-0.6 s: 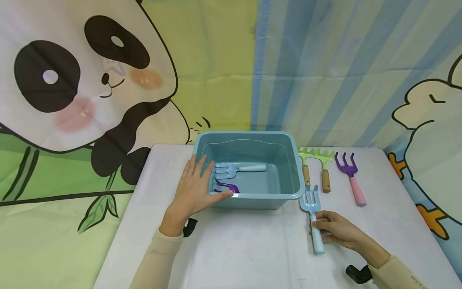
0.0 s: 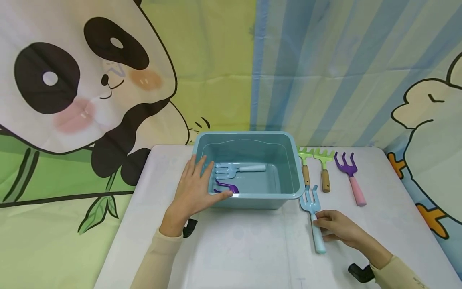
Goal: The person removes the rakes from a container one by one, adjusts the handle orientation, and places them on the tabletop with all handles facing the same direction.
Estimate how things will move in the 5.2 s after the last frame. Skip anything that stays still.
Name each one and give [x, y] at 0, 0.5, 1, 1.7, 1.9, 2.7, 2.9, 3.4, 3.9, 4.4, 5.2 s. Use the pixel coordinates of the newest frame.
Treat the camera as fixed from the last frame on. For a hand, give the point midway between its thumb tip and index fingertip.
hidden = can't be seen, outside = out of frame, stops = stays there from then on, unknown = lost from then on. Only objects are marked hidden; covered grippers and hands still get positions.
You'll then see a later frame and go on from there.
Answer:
purple rake with pink handle: [232, 188] [232, 188] [232, 188] [232, 188] [232, 188] [232, 188] [232, 188] [230, 189] [236, 191] [239, 182] [256, 154]
right hand: [314, 221] [320, 204] [309, 164] [248, 151] [240, 161] [243, 192] [242, 195] [242, 200] [243, 197] [241, 186] [257, 158]

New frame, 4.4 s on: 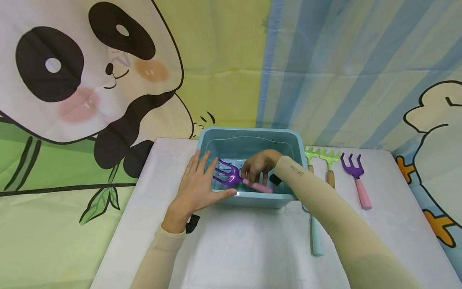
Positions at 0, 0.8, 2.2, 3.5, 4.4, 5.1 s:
purple rake with pink handle: [243, 181] [264, 154] [349, 199] [347, 234] [345, 245] [345, 245]
right hand: [245, 184] [264, 157] [345, 201] [344, 234] [345, 183] [278, 142]

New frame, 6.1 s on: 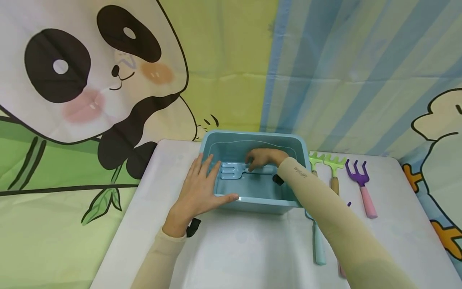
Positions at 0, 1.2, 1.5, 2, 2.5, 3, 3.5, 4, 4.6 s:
light blue toy rake: [247, 169] [245, 179] [245, 178] [255, 163] [268, 151] [305, 151] [352, 181] [378, 225] [383, 253]
right hand: [245, 167] [244, 181] [244, 180] [254, 164] [267, 151] [303, 151] [349, 181] [376, 225] [381, 252]

